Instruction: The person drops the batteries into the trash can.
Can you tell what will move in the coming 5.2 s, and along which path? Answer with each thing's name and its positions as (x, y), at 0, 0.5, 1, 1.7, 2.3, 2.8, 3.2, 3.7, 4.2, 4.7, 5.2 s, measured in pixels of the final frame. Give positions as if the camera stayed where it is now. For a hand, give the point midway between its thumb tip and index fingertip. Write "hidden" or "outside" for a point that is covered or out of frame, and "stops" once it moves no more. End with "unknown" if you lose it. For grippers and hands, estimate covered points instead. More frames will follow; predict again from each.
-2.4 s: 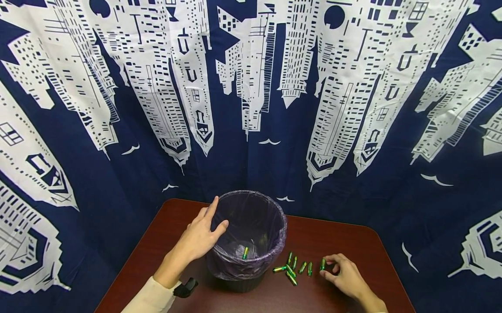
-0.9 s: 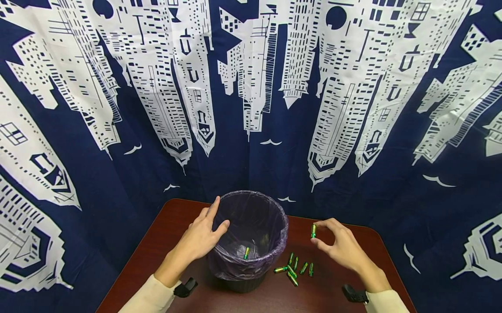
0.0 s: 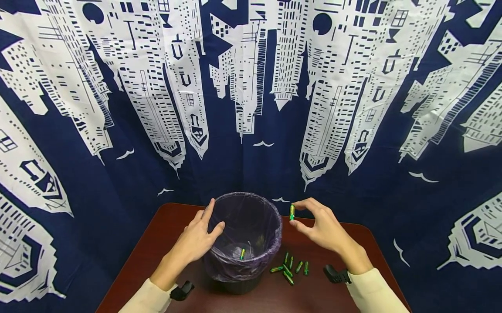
green and gold battery: (292, 212) (277, 200) (259, 192) (244, 191) (241, 193) (239, 251) stops
right hand: (297, 215) (282, 202) (265, 194) (249, 193) (246, 195) (248, 202) (252, 202) (262, 206) (275, 209) (289, 215) (300, 224)

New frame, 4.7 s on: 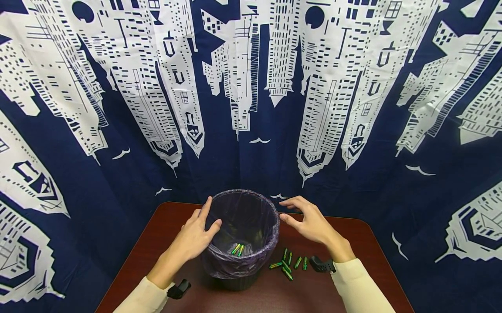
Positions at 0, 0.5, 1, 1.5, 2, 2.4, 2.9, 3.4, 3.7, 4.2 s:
right hand: (285, 211) (298, 220) (305, 234) (307, 253) (305, 260) (306, 263) (307, 264) (309, 263) (309, 262) (310, 254)

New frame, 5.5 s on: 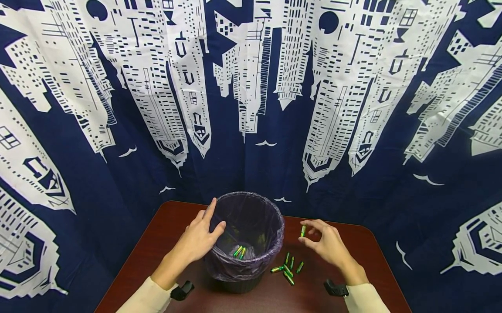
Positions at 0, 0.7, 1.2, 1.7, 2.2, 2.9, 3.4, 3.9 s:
green and gold battery: (303, 231) (295, 215) (287, 207) (275, 202) (261, 199) (251, 196) (241, 245) (241, 245)
right hand: (305, 232) (298, 216) (289, 207) (278, 203) (264, 199) (253, 196) (253, 200) (258, 202)

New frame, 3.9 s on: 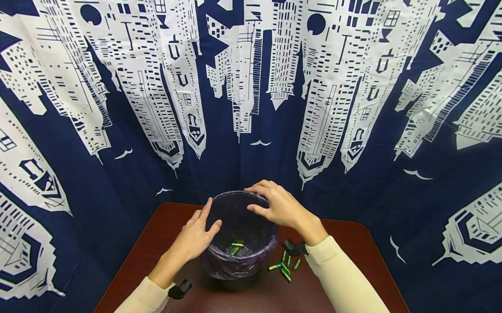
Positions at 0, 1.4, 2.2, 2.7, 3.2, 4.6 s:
right hand: (253, 199) (279, 205) (291, 221) (295, 232) (298, 243) (299, 261)

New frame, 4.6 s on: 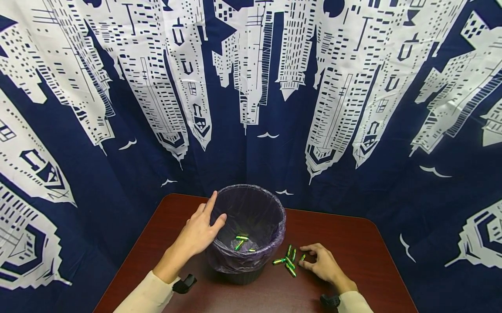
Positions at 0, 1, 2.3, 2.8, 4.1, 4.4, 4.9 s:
green and gold battery: (303, 258) (304, 259) (305, 256) (306, 254) (304, 239) (303, 236) (303, 229)
right hand: (305, 257) (305, 260) (307, 258) (308, 255) (306, 239) (306, 235) (306, 229)

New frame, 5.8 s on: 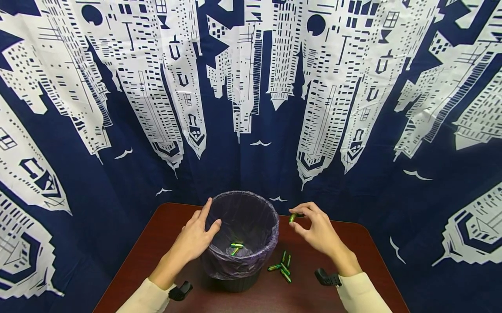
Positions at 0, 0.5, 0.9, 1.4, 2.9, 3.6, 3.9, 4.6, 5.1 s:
green and gold battery: (293, 217) (290, 210) (287, 205) (277, 199) (245, 189) (245, 230) (245, 250) stops
right hand: (296, 219) (294, 212) (289, 206) (279, 201) (248, 190) (249, 191) (251, 192) (261, 195) (270, 200)

